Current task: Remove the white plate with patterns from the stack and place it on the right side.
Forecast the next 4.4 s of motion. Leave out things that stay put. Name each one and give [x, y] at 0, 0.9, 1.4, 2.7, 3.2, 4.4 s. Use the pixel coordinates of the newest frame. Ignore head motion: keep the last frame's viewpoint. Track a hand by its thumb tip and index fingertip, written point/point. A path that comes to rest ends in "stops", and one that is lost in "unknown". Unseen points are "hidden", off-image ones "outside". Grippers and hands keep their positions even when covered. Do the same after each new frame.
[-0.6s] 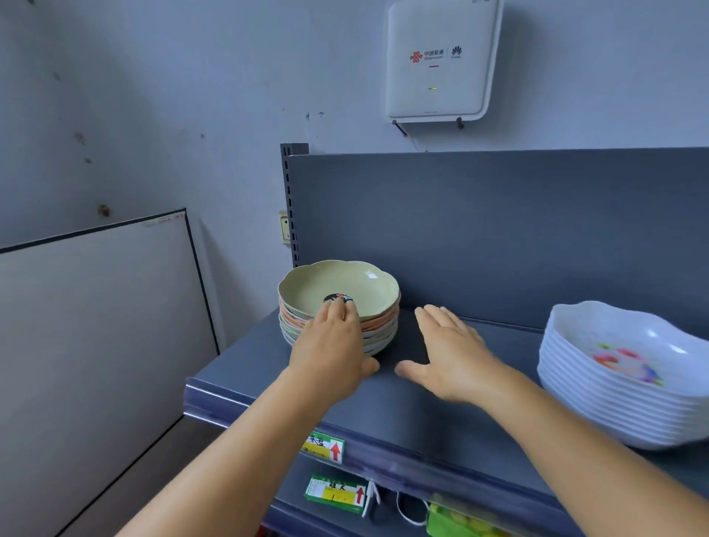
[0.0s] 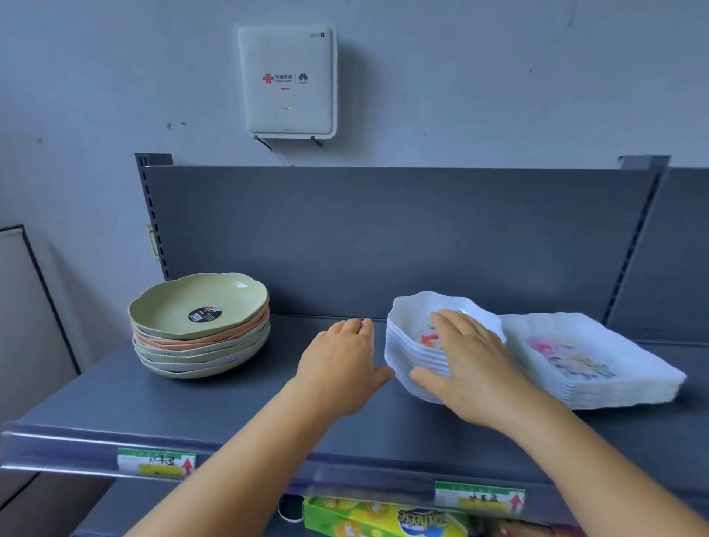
stack of white scalloped patterned bowls: [438, 341] [420, 340] [351, 333] [338, 328] stops
stack of white square floral plates: [582, 360] [582, 360] [582, 360] [582, 360] [551, 355] [478, 356]
left hand: [393, 358]/[371, 313] [407, 331]/[371, 308] [338, 326]/[315, 314] [520, 393]/[490, 332] [612, 396]/[557, 365] [482, 371]/[475, 364]
right hand: [409, 358]/[424, 323] [441, 341]/[470, 307] [363, 331]/[400, 300] [523, 385]/[530, 350] [653, 376]/[649, 347] [553, 374]/[557, 362]

